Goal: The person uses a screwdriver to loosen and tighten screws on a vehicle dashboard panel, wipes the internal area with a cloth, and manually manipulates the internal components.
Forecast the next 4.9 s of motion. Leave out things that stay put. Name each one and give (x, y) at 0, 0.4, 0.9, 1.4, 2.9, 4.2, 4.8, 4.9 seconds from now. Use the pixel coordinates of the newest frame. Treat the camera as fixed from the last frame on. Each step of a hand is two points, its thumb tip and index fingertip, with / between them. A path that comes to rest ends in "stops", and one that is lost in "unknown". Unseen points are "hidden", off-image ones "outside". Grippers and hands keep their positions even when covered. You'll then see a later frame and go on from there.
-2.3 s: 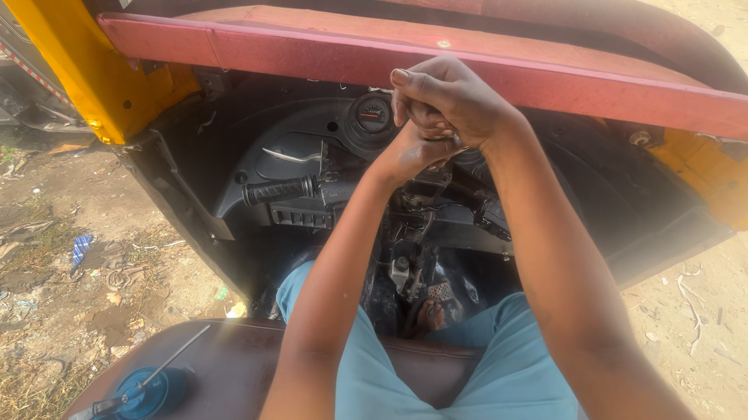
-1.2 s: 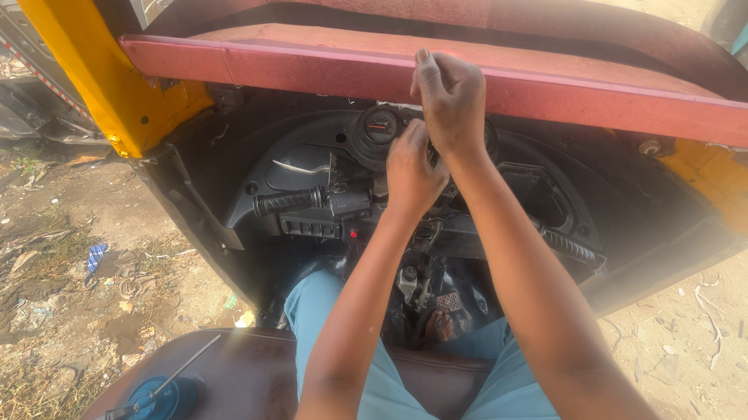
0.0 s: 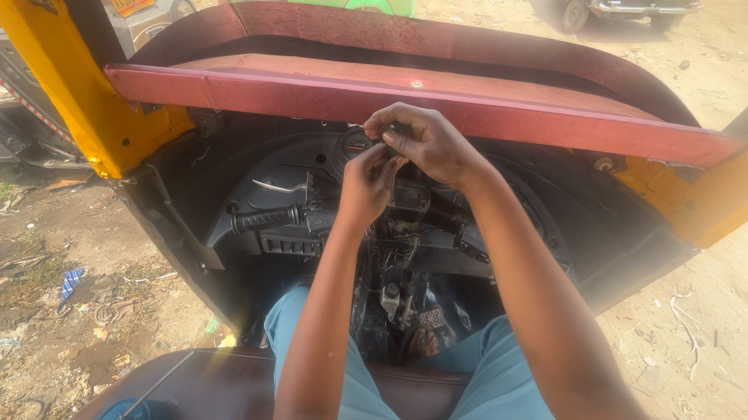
green-handled screwdriver: (394, 140) (412, 146) (416, 138) (427, 133) (398, 145) hidden (405, 141) (402, 140)
left hand: (400, 159)/(401, 154) (415, 166)/(419, 158) (406, 158)/(420, 148) (425, 157)/(422, 144) (386, 145)/(401, 161) (389, 135)/(409, 141) (409, 125)/(411, 142) (409, 124)/(410, 142)
right hand: (383, 138)/(371, 127) (402, 144)/(402, 123) (417, 133)/(408, 120) (394, 113)/(417, 114) (416, 54)/(387, 99) (419, 80)/(401, 111) (373, 64)/(383, 110) (367, 59)/(382, 99)

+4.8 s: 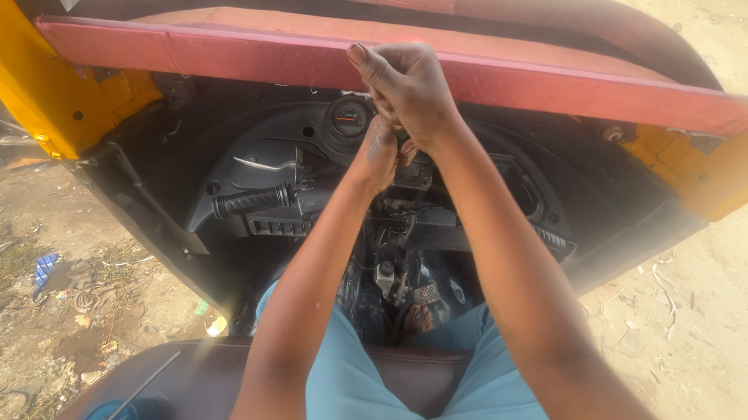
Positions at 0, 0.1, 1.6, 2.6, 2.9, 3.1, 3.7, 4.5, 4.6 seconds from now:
green-handled screwdriver: (403, 133) (400, 132) (407, 156) (416, 137) (419, 131) (420, 136) (414, 160) (415, 129) (412, 146)
left hand: (405, 114)/(408, 133) (405, 113)/(407, 133) (397, 119)/(417, 146) (396, 120)/(414, 136) (414, 107)/(426, 144) (411, 109)/(426, 147) (412, 118)/(419, 153) (415, 123)/(416, 160) (420, 128)/(418, 159)
right hand: (364, 49)/(377, 101) (356, 44)/(375, 88) (382, 73)/(386, 109) (390, 61)/(384, 97) (388, 55)/(388, 109) (394, 53)/(394, 100) (421, 66)/(421, 109) (385, 77)/(407, 120) (379, 83)/(413, 122)

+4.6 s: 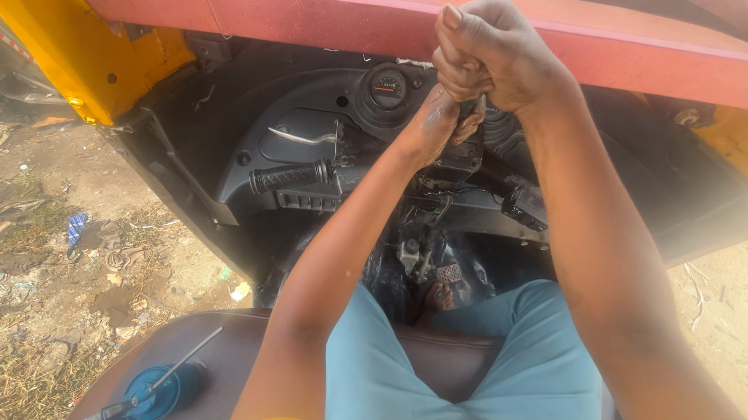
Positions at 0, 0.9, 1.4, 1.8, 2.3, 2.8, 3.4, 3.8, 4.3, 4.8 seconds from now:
green-handled screwdriver: (470, 103) (464, 103) (463, 85) (469, 106) (467, 116) (462, 116) (473, 81) (485, 109) (484, 114) (481, 108)
left hand: (476, 81)/(467, 118) (463, 66)/(464, 119) (449, 65)/(468, 96) (453, 77)/(467, 113) (450, 75)/(466, 111) (463, 80)/(469, 115) (446, 59)/(471, 94) (466, 72)/(487, 109) (486, 79)/(487, 117) (475, 72)/(484, 116)
right hand: (451, 16)/(481, 72) outside/(490, 50) (453, 18)/(432, 57) (474, 15)/(486, 72) (490, 8)/(481, 71) outside/(477, 64) (493, 9)/(468, 68) (507, 14)/(498, 87) (487, 29)/(483, 74) (495, 26)/(503, 65)

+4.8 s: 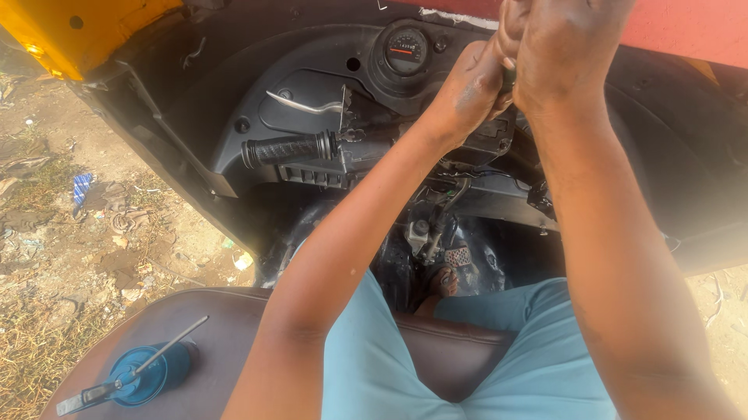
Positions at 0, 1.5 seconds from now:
green-handled screwdriver: (508, 77) (507, 54)
left hand: (506, 29)/(511, 87) (478, 16)/(498, 68)
right hand: outside/(546, 21) outside/(481, 24)

